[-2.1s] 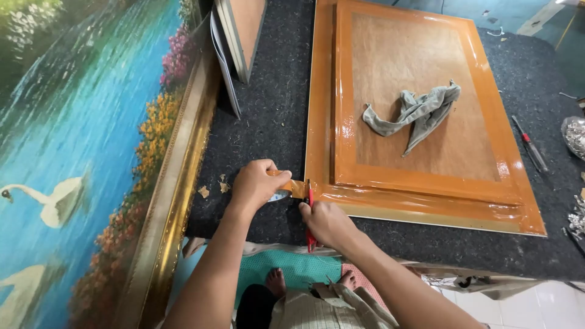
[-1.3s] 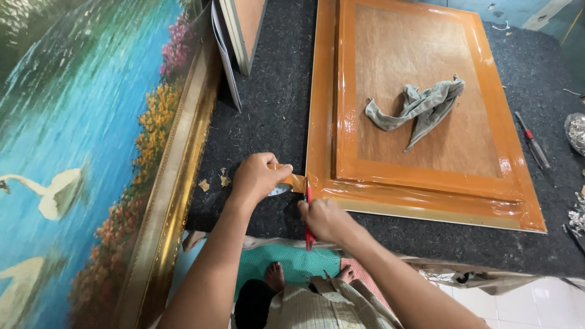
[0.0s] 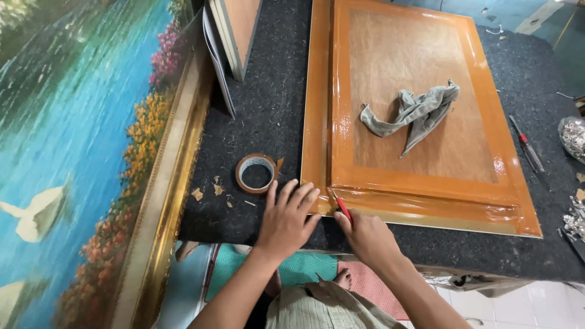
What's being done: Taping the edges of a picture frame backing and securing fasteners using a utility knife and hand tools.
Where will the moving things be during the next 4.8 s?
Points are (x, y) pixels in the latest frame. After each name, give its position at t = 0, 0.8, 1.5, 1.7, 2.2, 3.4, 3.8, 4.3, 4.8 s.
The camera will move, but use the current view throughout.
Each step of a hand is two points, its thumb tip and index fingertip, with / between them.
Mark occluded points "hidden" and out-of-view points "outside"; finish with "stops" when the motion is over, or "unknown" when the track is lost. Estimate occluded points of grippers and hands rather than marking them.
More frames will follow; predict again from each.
red utility knife: (345, 211) (367, 211) (475, 228) (520, 246) (553, 247) (551, 226) (481, 205) (376, 165) (379, 160)
left hand: (319, 216)/(320, 191) (332, 224)/(326, 185) (424, 250)/(434, 206) (476, 256)/(489, 217) (541, 261)/(562, 227) (519, 254)/(538, 221) (418, 238)/(429, 209) (353, 226)/(344, 195) (377, 216)/(372, 193)
right hand: (336, 217)/(345, 222) (361, 214)/(361, 237) (490, 220)/(471, 235) (546, 236)/(522, 248) (584, 240)/(560, 245) (581, 218)/(565, 231) (497, 206)/(495, 223) (390, 175)/(397, 166) (432, 125)/(430, 122)

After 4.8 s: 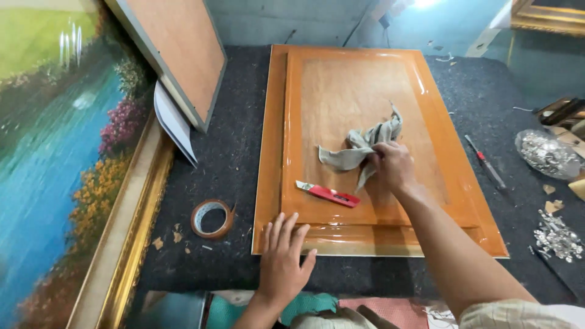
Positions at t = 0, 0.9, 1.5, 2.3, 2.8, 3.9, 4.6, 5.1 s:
grey cloth rag: (368, 146) (460, 283) (343, 245) (463, 285) (431, 265) (332, 248) (344, 236) (341, 134)
left hand: (314, 249)/(308, 227) (336, 272)/(341, 238) (301, 273)/(293, 239) (421, 286)/(419, 246) (387, 262)/(382, 232) (277, 275)/(268, 248) (336, 283)/(318, 267) (321, 161)/(306, 136)
right hand: (373, 155)/(371, 152) (409, 250)/(408, 236) (335, 258)/(323, 242) (479, 269)/(464, 239) (394, 251)/(390, 233) (283, 266)/(269, 236) (358, 174)/(350, 184) (385, 150)/(387, 152)

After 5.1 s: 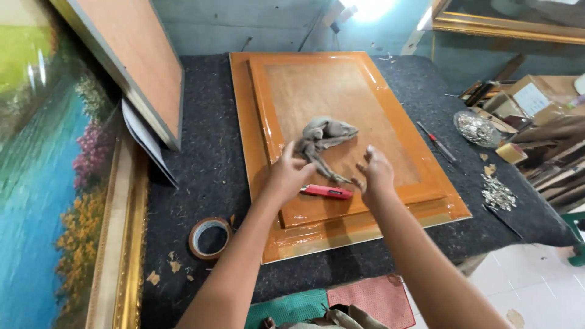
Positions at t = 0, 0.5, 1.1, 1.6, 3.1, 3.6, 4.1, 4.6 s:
brown tape roll: (211, 238) (210, 239) (329, 233) (422, 224) (446, 215) (443, 214) (441, 214) (457, 214)
left hand: (319, 166)/(296, 143) (227, 255)/(224, 244) (344, 257)/(346, 252) (433, 246)/(439, 243) (466, 224)/(463, 206) (461, 225)/(458, 205) (457, 224)/(454, 205) (475, 231)/(483, 218)
right hand: (370, 148)/(369, 149) (249, 230)/(245, 224) (355, 246)/(349, 206) (460, 228)/(458, 211) (479, 211)/(491, 210) (478, 210)/(489, 209) (477, 212)/(486, 208) (480, 208)/(474, 197)

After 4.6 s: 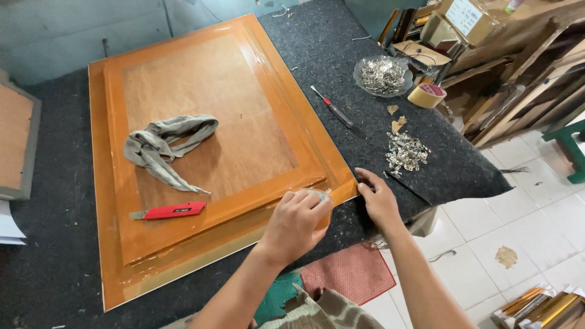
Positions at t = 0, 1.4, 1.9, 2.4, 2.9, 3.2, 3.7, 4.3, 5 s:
brown tape roll: (314, 203) (307, 204) (310, 202) (311, 200) (314, 200) (314, 199) (313, 193) (304, 196) (301, 200)
left hand: (325, 223)/(328, 208) (318, 216)/(313, 193) (319, 213)/(314, 191) (320, 212)/(314, 190) (321, 213)/(315, 193) (321, 212)/(315, 192) (333, 196)/(318, 178) (321, 202)/(306, 188) (318, 203)/(303, 188)
right hand: (359, 183)/(356, 169) (354, 182)/(358, 164) (353, 183)/(360, 165) (359, 182)/(363, 167) (345, 215)/(339, 187) (340, 225)/(337, 196) (352, 217)/(359, 177) (353, 199)/(357, 192) (355, 190)/(355, 188)

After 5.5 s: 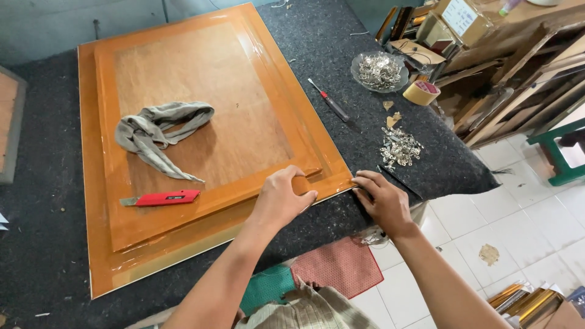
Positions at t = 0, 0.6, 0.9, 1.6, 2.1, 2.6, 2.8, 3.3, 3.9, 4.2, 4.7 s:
right hand: (353, 190)/(353, 184) (357, 185)/(353, 184) (353, 189)/(353, 183) (352, 183)/(352, 182) (355, 185)/(351, 183) (357, 189)/(351, 188) (355, 192)/(357, 189) (330, 204)/(334, 177) (333, 201)/(342, 174) stops

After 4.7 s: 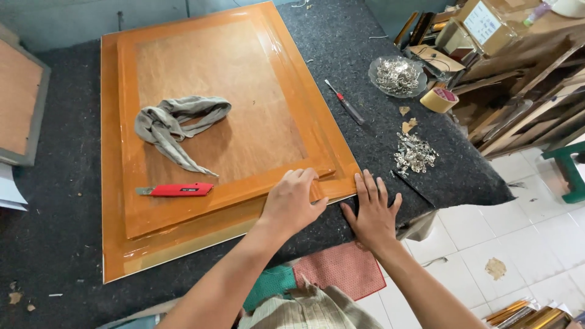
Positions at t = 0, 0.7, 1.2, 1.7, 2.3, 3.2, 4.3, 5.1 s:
brown tape roll: (314, 190) (317, 192) (314, 193) (207, 219) (33, 295) (39, 289) (45, 290) (45, 290)
left hand: (325, 199)/(316, 181) (321, 206)/(313, 190) (320, 207)/(312, 188) (195, 239)/(208, 200) (11, 294)/(10, 282) (29, 290)/(20, 283) (294, 258)/(279, 214) (283, 253)/(265, 216)
right hand: (343, 205)/(358, 175) (348, 211)/(356, 175) (331, 220)/(336, 183) (318, 225)/(330, 182) (142, 290)/(125, 248) (125, 301)/(107, 260) (305, 231)/(309, 197) (290, 242)/(273, 213)

